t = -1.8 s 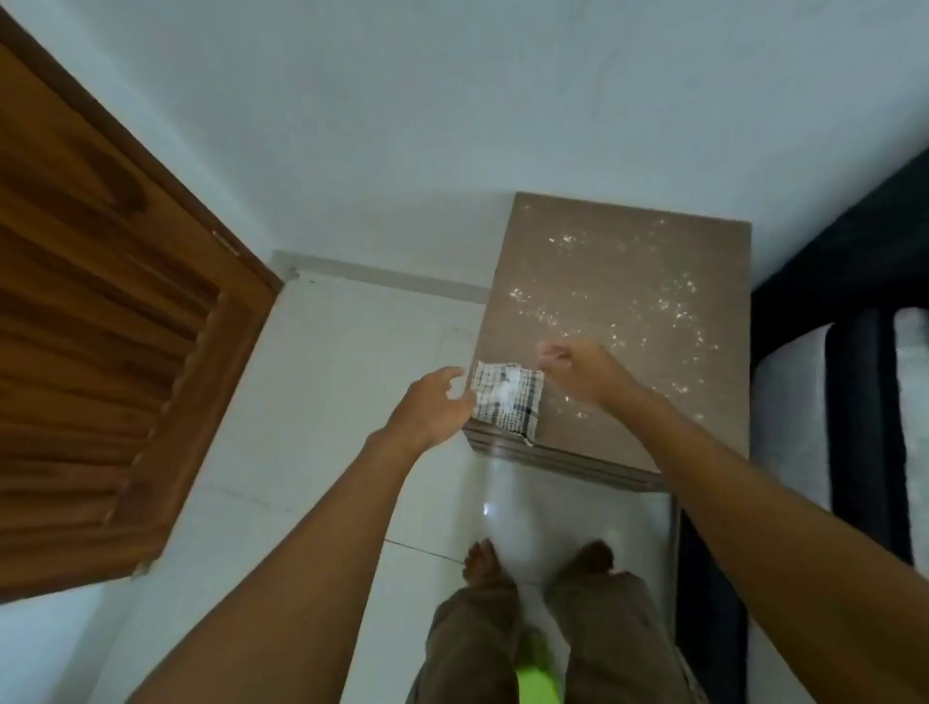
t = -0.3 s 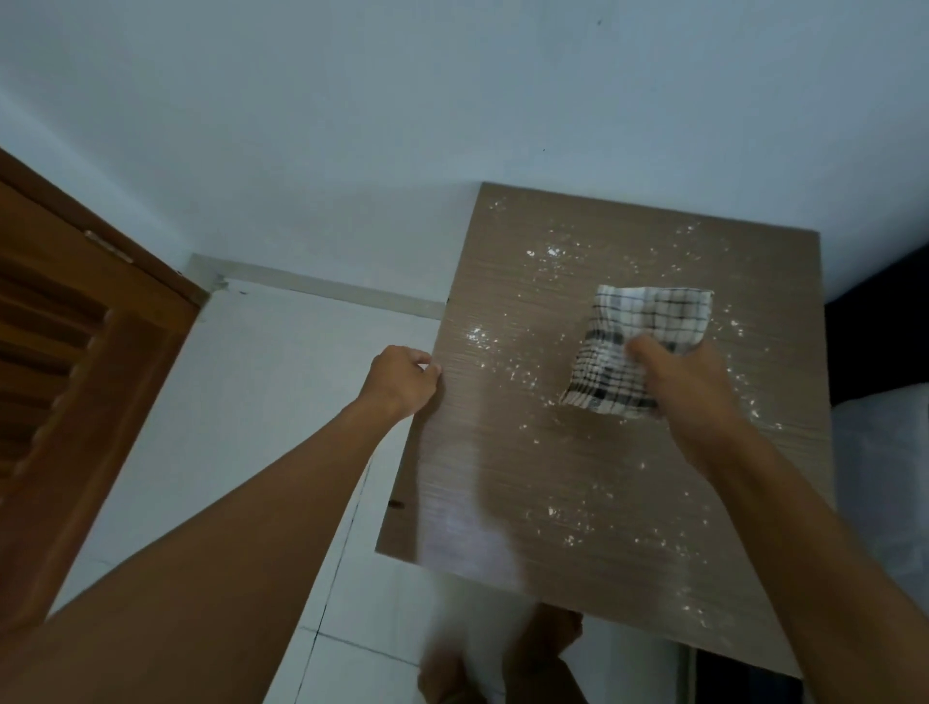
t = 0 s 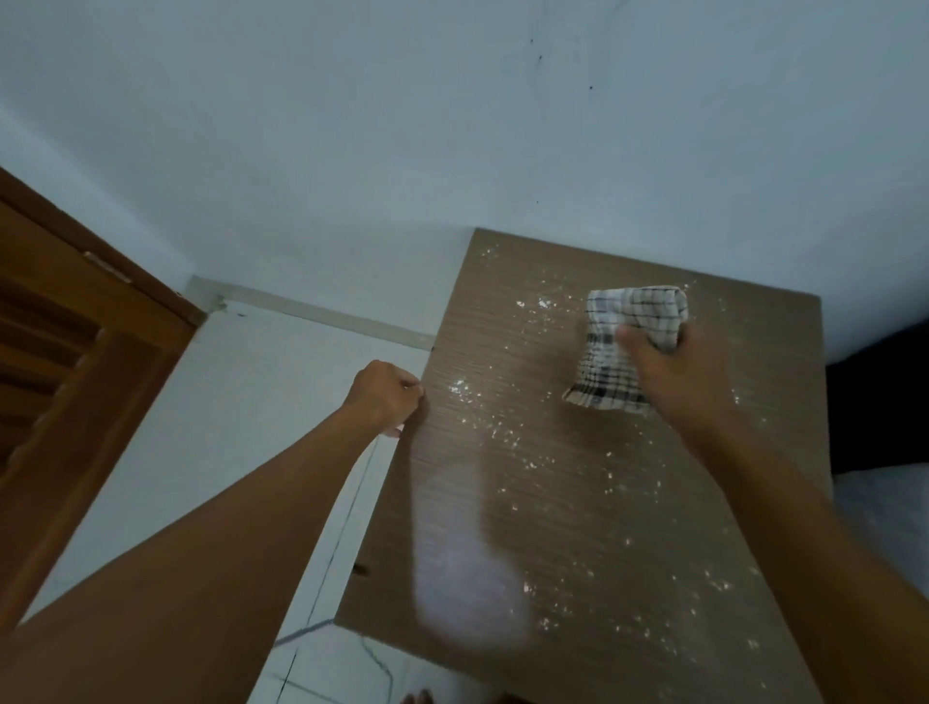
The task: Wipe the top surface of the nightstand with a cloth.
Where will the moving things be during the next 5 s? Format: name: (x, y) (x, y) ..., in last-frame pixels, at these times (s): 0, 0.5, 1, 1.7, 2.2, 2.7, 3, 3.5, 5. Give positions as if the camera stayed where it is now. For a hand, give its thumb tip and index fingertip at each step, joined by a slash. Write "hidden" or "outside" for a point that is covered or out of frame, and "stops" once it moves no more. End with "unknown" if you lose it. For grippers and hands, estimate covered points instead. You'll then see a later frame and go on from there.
checkered cloth: (624, 345) (498, 212) (493, 244) (460, 385) (477, 553) (640, 363) (633, 229) (517, 244) (550, 581)
left hand: (419, 391)/(423, 394) (420, 391)/(426, 392) (423, 390)/(426, 391) (420, 370)/(419, 372) (422, 393)/(423, 392) (483, 386)/(461, 337) (487, 403)/(459, 338) stops
right hand: (626, 323)/(621, 308) (507, 242)/(497, 193) (492, 269)/(482, 238) (462, 419)/(442, 392) (482, 583)/(450, 547) (647, 333)/(623, 329) (631, 235)/(609, 223) (536, 262)/(502, 228) (555, 599)/(524, 569)

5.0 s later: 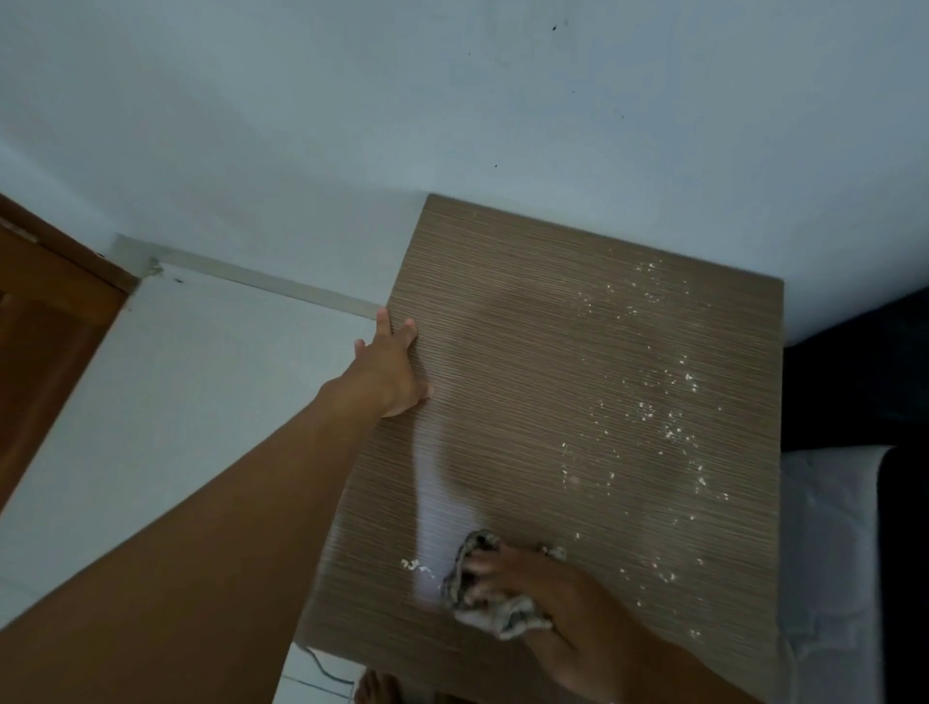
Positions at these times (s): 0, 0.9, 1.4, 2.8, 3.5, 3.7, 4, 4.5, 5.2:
checkered cloth: (493, 586) (473, 220) (486, 409) (535, 374) (728, 331) (751, 257) (697, 273) (602, 290) (609, 411)
left hand: (431, 389)/(409, 316) (417, 385)/(411, 314) (413, 369)/(411, 315) (466, 343)/(487, 299) (545, 352)/(511, 281) (540, 361)/(515, 279) (535, 366)/(517, 281) (531, 366)/(516, 282) (526, 363)/(517, 283)
right hand: (498, 606)/(466, 576) (464, 236)/(445, 222) (492, 433)/(464, 416) (532, 400)/(504, 374) (741, 311)/(709, 292) (754, 270)/(735, 245) (668, 291)/(684, 254) (606, 321)/(582, 280) (615, 432)/(590, 390)

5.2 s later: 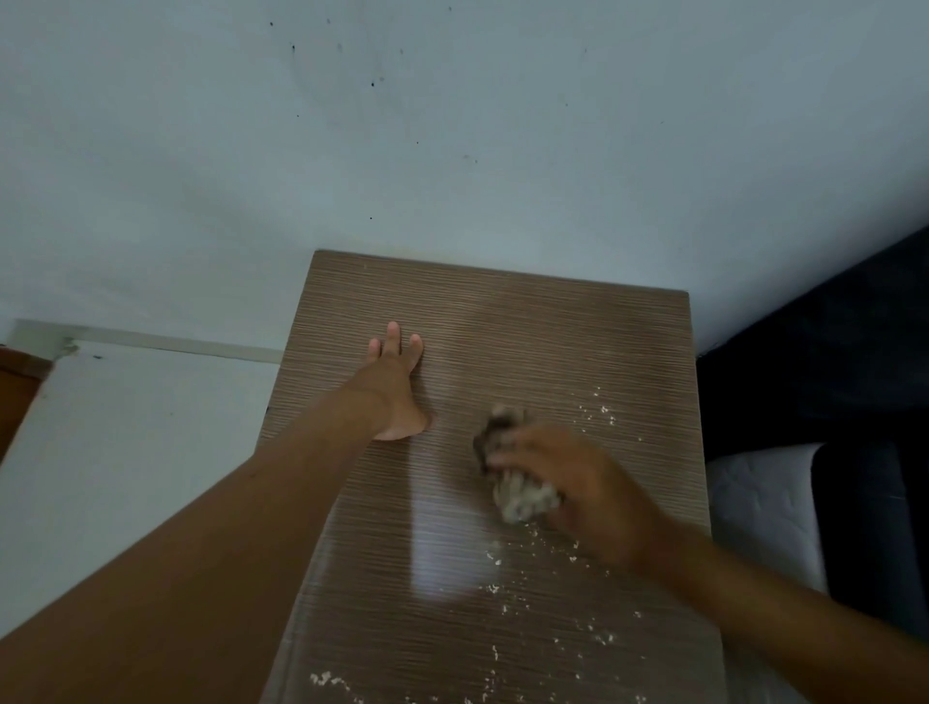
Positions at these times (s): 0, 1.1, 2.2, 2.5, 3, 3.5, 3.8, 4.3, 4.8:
checkered cloth: (515, 467) (486, 466) (602, 309) (568, 394) (512, 552) (514, 652) (737, 545) (656, 476) (590, 622)
left hand: (433, 419)/(417, 332) (421, 421)/(415, 332) (501, 417)/(487, 352) (488, 406)/(488, 352) (487, 408)/(487, 352) (481, 445)/(483, 380) (481, 489)/(483, 418) (460, 519)/(481, 453) (449, 553)/(476, 477)
right hand: (527, 486)/(490, 449) (505, 510)/(469, 463) (602, 340)/(580, 305) (573, 433)/(547, 392) (508, 602)/(488, 542) (502, 673)/(483, 641) (734, 538)/(717, 524) (640, 513)/(637, 456) (581, 675)/(571, 593)

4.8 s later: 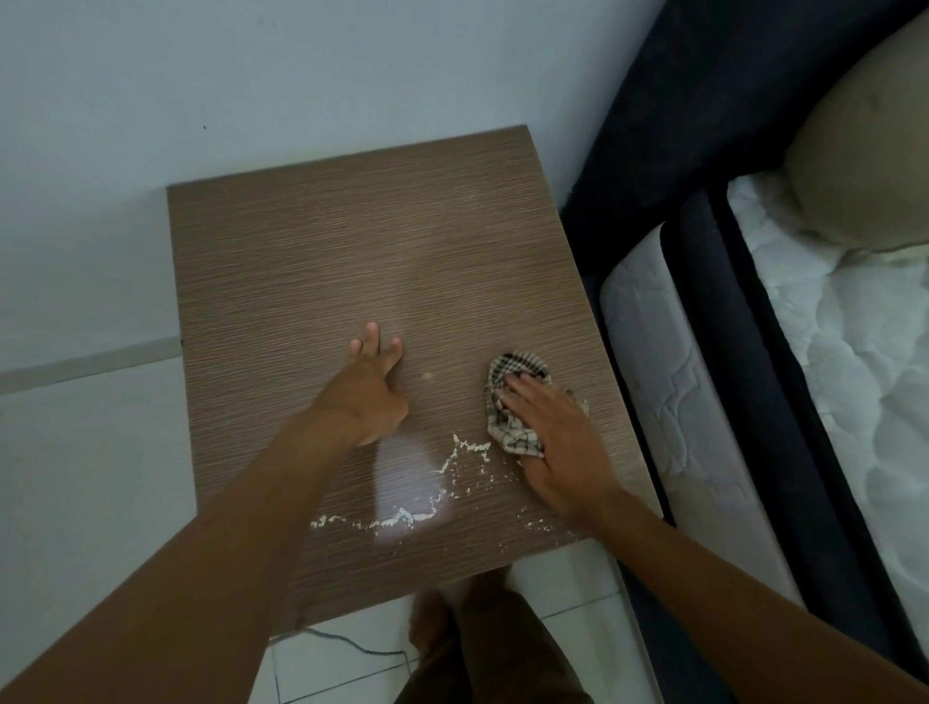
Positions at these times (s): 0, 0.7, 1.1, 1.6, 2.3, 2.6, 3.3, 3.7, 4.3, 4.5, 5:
checkered cloth: (520, 402) (470, 452) (464, 326) (361, 377) (301, 432) (244, 416) (386, 568) (356, 446) (397, 511) (397, 541) (574, 469)
left hand: (394, 397)/(398, 335) (381, 414)/(398, 355) (326, 410)/(329, 380) (256, 465)/(236, 415) (203, 523)/(190, 489) (214, 529)/(210, 519) (208, 532)/(204, 517) (298, 529)/(277, 477) (286, 542)/(290, 472) (286, 535)/(291, 474) (347, 504)/(326, 454)
right hand: (523, 439)/(500, 390) (467, 455)/(447, 438) (462, 329)/(444, 312) (381, 412)/(344, 374) (311, 430)/(276, 433) (267, 444)/(234, 423) (404, 585)/(384, 579) (367, 439)/(340, 460) (422, 554)/(381, 521) (419, 565)/(378, 528) (582, 454)/(588, 421)

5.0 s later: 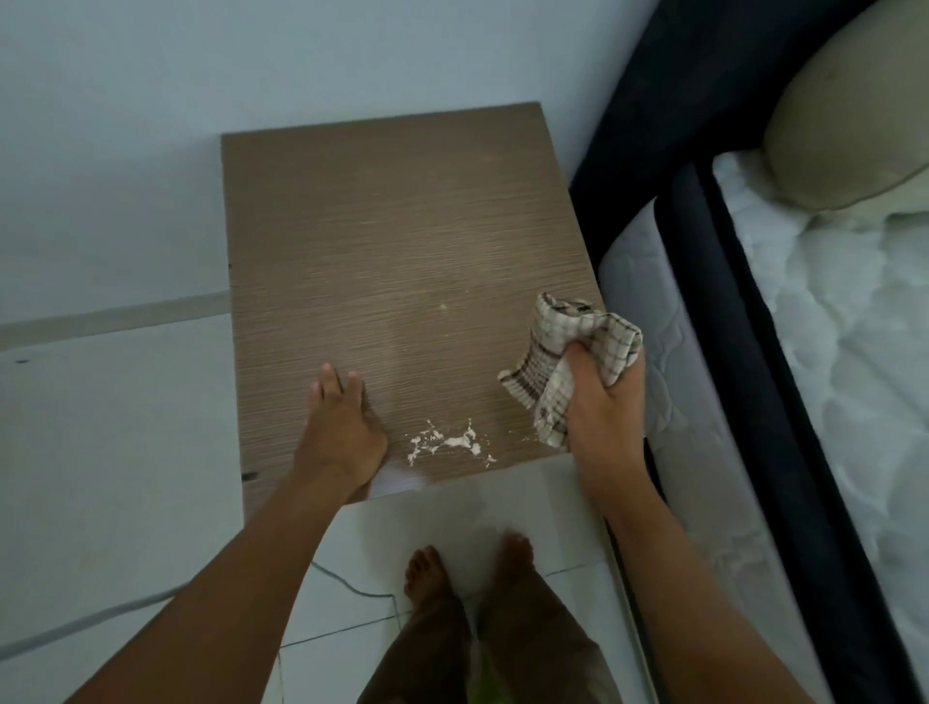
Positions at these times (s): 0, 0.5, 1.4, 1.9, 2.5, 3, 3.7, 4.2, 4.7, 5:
checkered cloth: (568, 359) (602, 363) (545, 401) (447, 414) (538, 273) (448, 277) (397, 440) (401, 515) (433, 363) (386, 367)
left hand: (368, 408)/(351, 369) (369, 431)/(347, 369) (369, 425)/(357, 370) (365, 425)/(359, 372) (360, 431)/(363, 375) (349, 435)/(363, 378) (346, 433)/(363, 376) (344, 428)/(362, 379) (343, 430)/(360, 378) (314, 397)/(328, 367)
right hand: (575, 343)/(581, 320) (581, 382)/(595, 358) (523, 430)/(531, 397) (438, 454)/(438, 412) (551, 264)/(534, 252) (442, 309)/(438, 283) (408, 477)/(386, 447) (430, 543)/(401, 514) (440, 363)/(434, 343) (393, 405)/(377, 374)

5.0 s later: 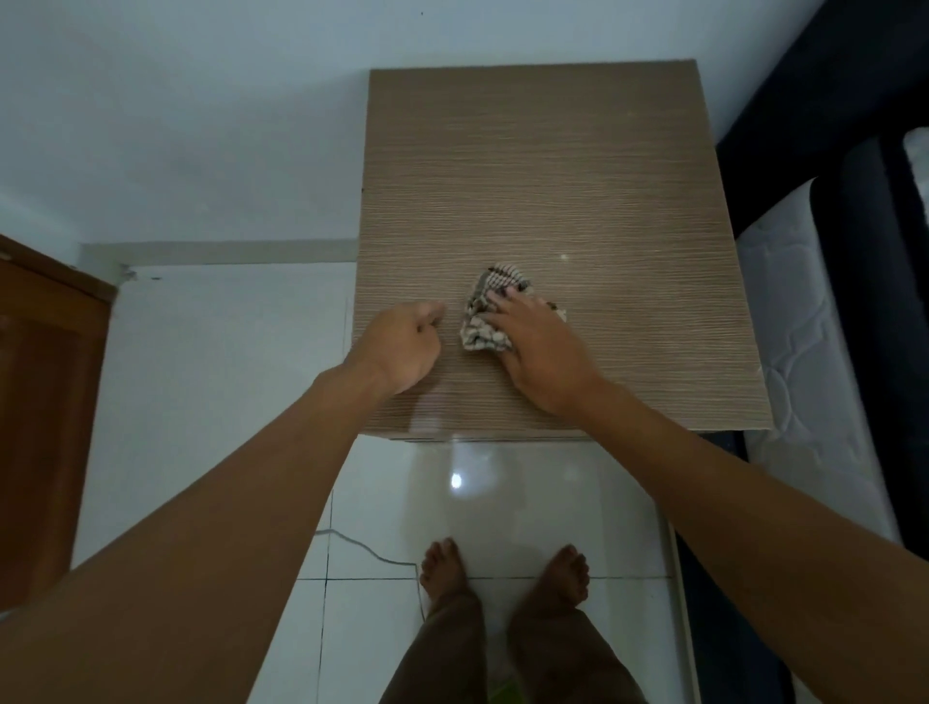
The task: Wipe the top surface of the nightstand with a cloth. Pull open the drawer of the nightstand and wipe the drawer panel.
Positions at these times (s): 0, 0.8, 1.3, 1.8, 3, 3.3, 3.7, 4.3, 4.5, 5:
checkered cloth: (496, 308) (410, 243) (364, 458) (429, 399) (517, 286) (528, 344) (417, 390) (457, 459) (420, 462) (566, 512)
left hand: (429, 319)/(443, 296) (336, 364)/(363, 365) (313, 350)/(343, 359) (373, 377)/(359, 365) (432, 322)/(362, 291) (422, 352)/(363, 332) (345, 405)/(364, 404) (347, 433)/(370, 433) (361, 441)/(378, 421) (378, 437)/(368, 427)
right hand: (497, 346)/(486, 314) (422, 246)/(417, 226) (394, 491)/(354, 471) (441, 371)/(425, 355) (529, 247)/(512, 259) (538, 313)/(515, 315) (409, 409)/(414, 388) (471, 455)/(458, 422) (436, 476)/(408, 452) (591, 504)/(584, 485)

